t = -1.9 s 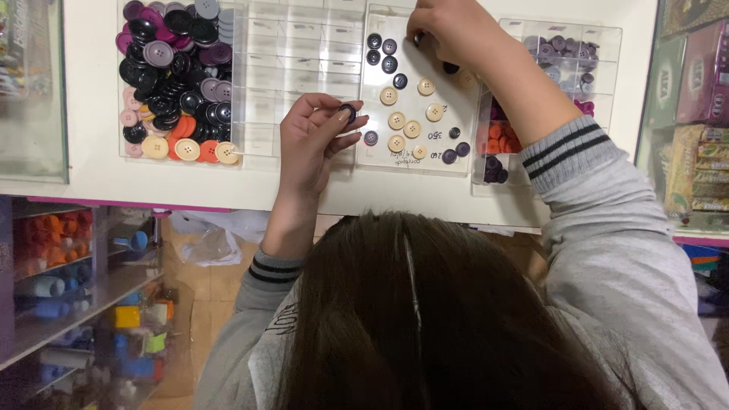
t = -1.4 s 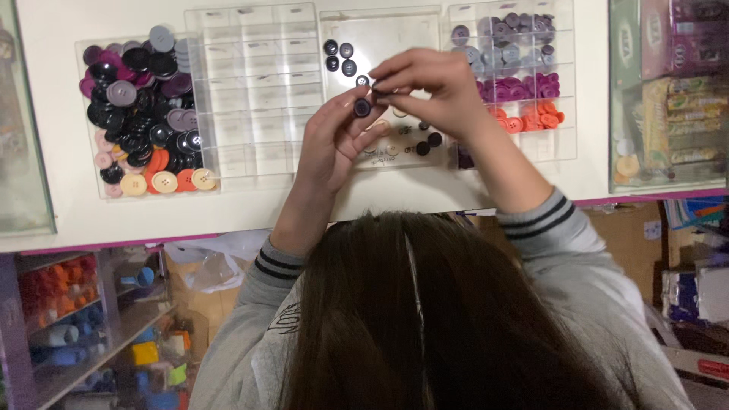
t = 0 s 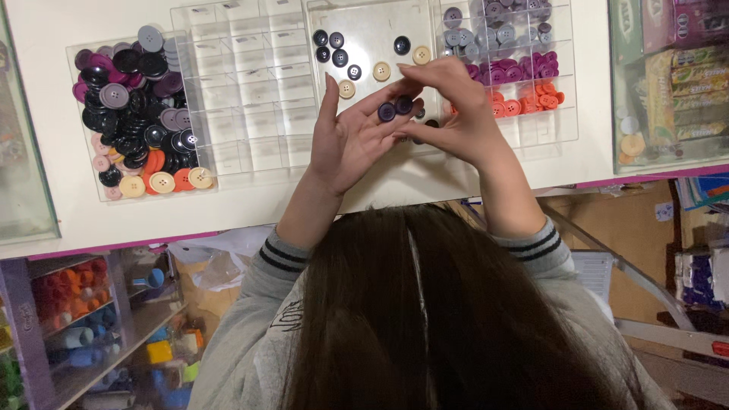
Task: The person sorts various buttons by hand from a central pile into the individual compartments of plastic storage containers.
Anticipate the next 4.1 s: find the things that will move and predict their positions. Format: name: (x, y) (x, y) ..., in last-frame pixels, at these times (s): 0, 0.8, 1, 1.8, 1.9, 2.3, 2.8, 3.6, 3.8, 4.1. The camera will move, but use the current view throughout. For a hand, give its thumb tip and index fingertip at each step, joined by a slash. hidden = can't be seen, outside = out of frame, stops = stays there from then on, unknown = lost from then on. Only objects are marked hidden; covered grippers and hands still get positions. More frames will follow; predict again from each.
dark purple button: (386, 112) (400, 106) (400, 107) (407, 93) (402, 90) (330, 99) (300, 117) (378, 113) (397, 114) (394, 115)
dark purple button: (403, 105) hidden hidden (490, 133) (482, 139) hidden hidden hidden hidden hidden
dark purple button: (336, 40) (336, 40) (336, 40) (336, 40) (336, 40) (336, 40) (337, 36) (389, 105) (409, 111) (413, 109)
left hand: (331, 79)/(406, 85) (321, 78)/(402, 83) (323, 78)/(402, 84) (401, 92)/(414, 73) (390, 86)/(406, 69) (326, 97)/(329, 78) (295, 113)/(298, 92) (360, 102)/(385, 84) (390, 112)/(401, 88) (387, 110)/(403, 88)
right hand: (395, 128)/(402, 68) (401, 110)/(410, 60) (402, 111)/(411, 60) (487, 142)/(497, 108) (486, 143)/(493, 109) (381, 62)/(371, 42) (342, 41)/(335, 29) (391, 110)/(387, 109) (401, 117)/(406, 107) (408, 117)/(412, 89)

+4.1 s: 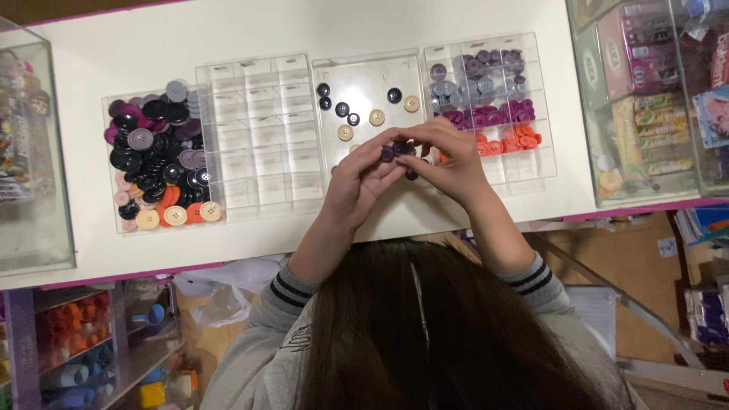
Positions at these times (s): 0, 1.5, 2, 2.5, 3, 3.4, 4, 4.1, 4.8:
dark purple button: (386, 154) (368, 158) (382, 150) (426, 155) (427, 152) (300, 122) (287, 148) (301, 146) (344, 147)
dark purple button: (401, 149) (376, 153) (392, 149) (438, 143) (464, 162) hidden hidden hidden hidden
dark purple button: (421, 163) (421, 163) (421, 163) (421, 163) (421, 163) (421, 163) (413, 165) (414, 165) (396, 150)
left hand: (380, 150)/(394, 131) (324, 134)/(380, 134) (328, 131)/(386, 133) (409, 149)/(429, 140) (421, 149)/(427, 137) (308, 126)/(304, 112) (281, 146)/(281, 135) (295, 145)/(294, 134) (336, 144)/(347, 135)
right hand: (397, 156)/(399, 132) (366, 161)/(362, 137) (384, 154)/(382, 121) (432, 158)/(437, 131) (471, 160)/(469, 155) (432, 146)/(429, 140) (418, 186)/(412, 166) (417, 186)/(413, 166) (403, 147)/(400, 141)

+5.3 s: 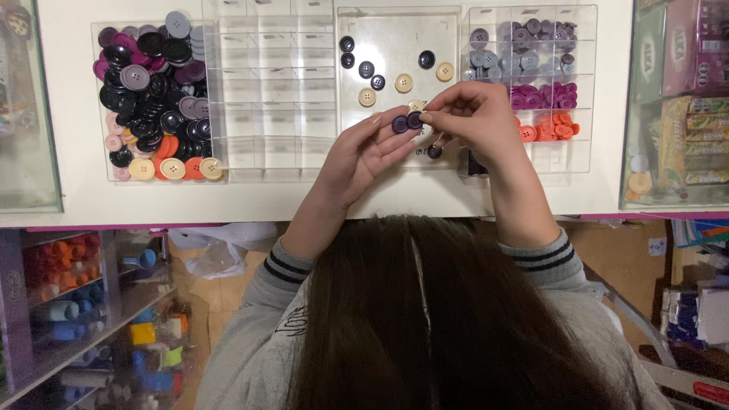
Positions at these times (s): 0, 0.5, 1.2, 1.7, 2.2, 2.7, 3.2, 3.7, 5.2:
dark purple button: (400, 124) (399, 126) (404, 126) (413, 128) (427, 132) (466, 143) (421, 127) (310, 109) hidden
dark purple button: (416, 120) (417, 119) (422, 121) (427, 128) (451, 135) (479, 143) (485, 155) hidden hidden
left hand: (379, 119)/(406, 110) (381, 119)/(409, 109) (389, 117)/(415, 109) (398, 119)/(423, 111) (408, 119)/(438, 116) (454, 136)/(475, 130) (412, 119)/(435, 111) (304, 112)/(318, 89) (361, 131)/(356, 129)
right hand: (422, 120)/(428, 107) (425, 121)/(432, 109) (438, 117)/(443, 104) (436, 120)/(445, 106) (441, 113)/(450, 102) (470, 147)/(479, 123) (497, 158)/(497, 149) (391, 143)/(391, 133) (499, 137)/(504, 131)

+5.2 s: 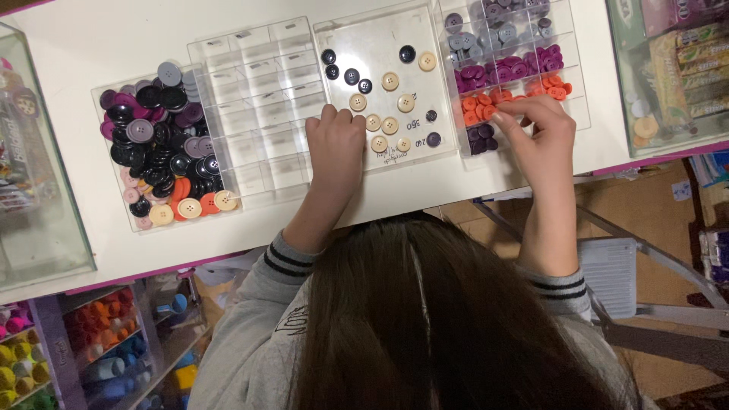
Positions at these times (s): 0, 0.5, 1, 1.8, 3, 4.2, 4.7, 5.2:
gray-purple button: hidden (363, 147) (398, 119) (408, 120) (432, 65) (439, 51) (439, 63) (435, 71)
gray-purple button: hidden hidden hidden hidden hidden (490, 13) (462, 54) (450, 60)
left hand: (359, 138)/(354, 136) (361, 144)/(356, 137) (395, 127)/(390, 126) (397, 115)/(404, 108) (422, 64)/(440, 48) (410, 36)/(451, 33) (415, 47)/(449, 47) (406, 49)/(451, 48)
right hand: (495, 114)/(499, 107) (457, 111)/(457, 103) (413, 119)/(411, 120) (416, 118)/(416, 121) (492, 10)/outside (507, 10)/(496, 3) (459, 45)/(473, 41) (497, 9)/(496, 24)

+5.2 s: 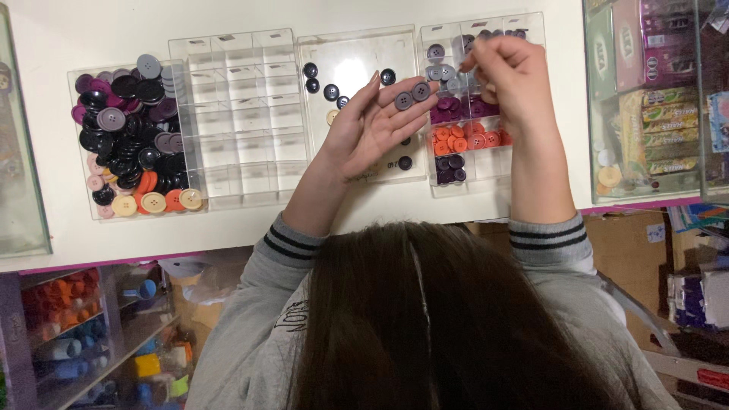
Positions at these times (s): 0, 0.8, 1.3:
gray-purple button: (403, 101) (466, 89) hidden
gray-purple button: (420, 92) (469, 87) hidden
left hand: (378, 77)/(422, 81) (427, 70)/(461, 77) (402, 64)/(425, 53)
right hand: (469, 49)/(468, 64) (466, 83)/(479, 78) (483, 46)/(496, 37)

